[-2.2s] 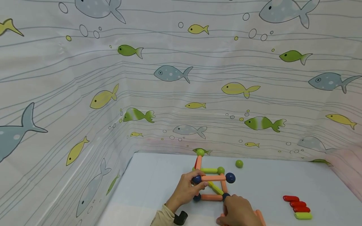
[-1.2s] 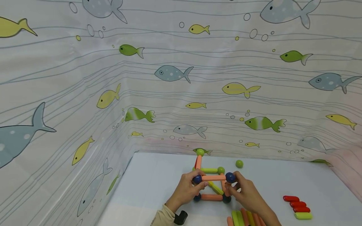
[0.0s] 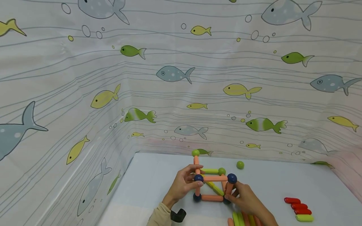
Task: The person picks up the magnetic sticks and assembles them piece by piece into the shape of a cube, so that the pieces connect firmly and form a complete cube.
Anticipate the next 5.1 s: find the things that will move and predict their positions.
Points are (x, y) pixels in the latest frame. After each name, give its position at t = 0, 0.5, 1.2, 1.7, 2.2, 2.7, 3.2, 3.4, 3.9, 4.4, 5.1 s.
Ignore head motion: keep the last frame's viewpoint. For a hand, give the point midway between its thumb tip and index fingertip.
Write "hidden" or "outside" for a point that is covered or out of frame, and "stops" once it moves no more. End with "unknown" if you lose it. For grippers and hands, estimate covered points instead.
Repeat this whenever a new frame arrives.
short red magnetic stick: (292, 201) (292, 201) hidden hidden (289, 200) (265, 177) (213, 196) (211, 191) (207, 186) stops
right hand: (222, 195) (230, 194) (276, 194) unknown

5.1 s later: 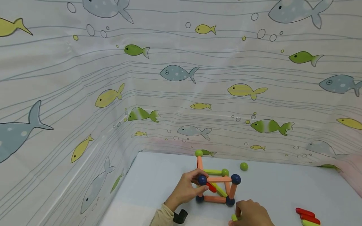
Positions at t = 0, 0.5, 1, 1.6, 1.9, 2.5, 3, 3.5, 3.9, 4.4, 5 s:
long orange magnetic stick: (231, 223) (229, 224) (223, 223) (219, 199) (220, 199) (220, 199) (218, 198) stops
right hand: (231, 223) outside (218, 223) (213, 198) (212, 197) (211, 197) (211, 197) (210, 196) (211, 196) stops

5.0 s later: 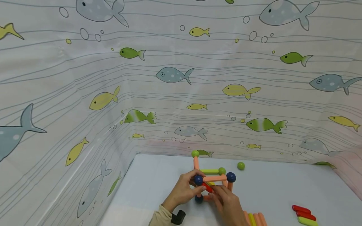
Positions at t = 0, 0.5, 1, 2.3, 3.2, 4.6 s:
long orange magnetic stick: (230, 187) (230, 187) (230, 187) (230, 187) (223, 195) (203, 186)
short red magnetic stick: (207, 187) (207, 187) (207, 187) (207, 187) (200, 179) (199, 162)
left hand: (203, 183) (203, 184) (203, 183) (196, 189) (191, 189) (202, 173)
right hand: (207, 193) (208, 193) (208, 192) (236, 184) (218, 206) (225, 219)

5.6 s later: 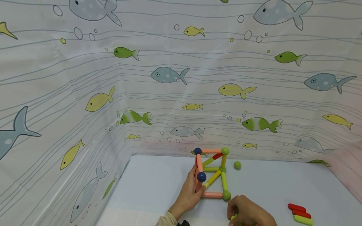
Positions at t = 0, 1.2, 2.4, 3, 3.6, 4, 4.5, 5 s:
long lime magnetic stick: (233, 218) (217, 176) stops
green magnetic ball: (237, 166) (237, 166) (237, 166) (240, 173) (232, 176) stops
left hand: (197, 175) (201, 176) (204, 178) stops
right hand: (227, 222) (219, 177) (239, 166) (233, 174) (227, 176) (227, 177) (227, 178) (234, 203)

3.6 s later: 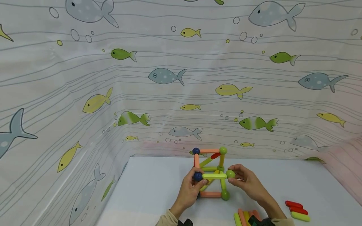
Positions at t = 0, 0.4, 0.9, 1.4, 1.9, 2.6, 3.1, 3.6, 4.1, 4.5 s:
long lime magnetic stick: (237, 220) (237, 220) (237, 220) (237, 220) (237, 223) (230, 191) (230, 189) (227, 188) stops
right hand: (225, 175) (225, 176) (225, 177) (233, 202) (231, 217) (226, 184) (225, 186) (223, 187) (223, 186) (221, 190)

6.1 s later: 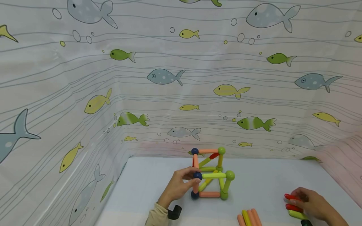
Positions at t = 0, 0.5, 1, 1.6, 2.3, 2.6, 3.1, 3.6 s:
short red magnetic stick: (292, 197) (258, 167) (207, 193) (204, 184) stops
right hand: (287, 200) (256, 170) (206, 193) (201, 184) (211, 190) (228, 212) (236, 223) unknown

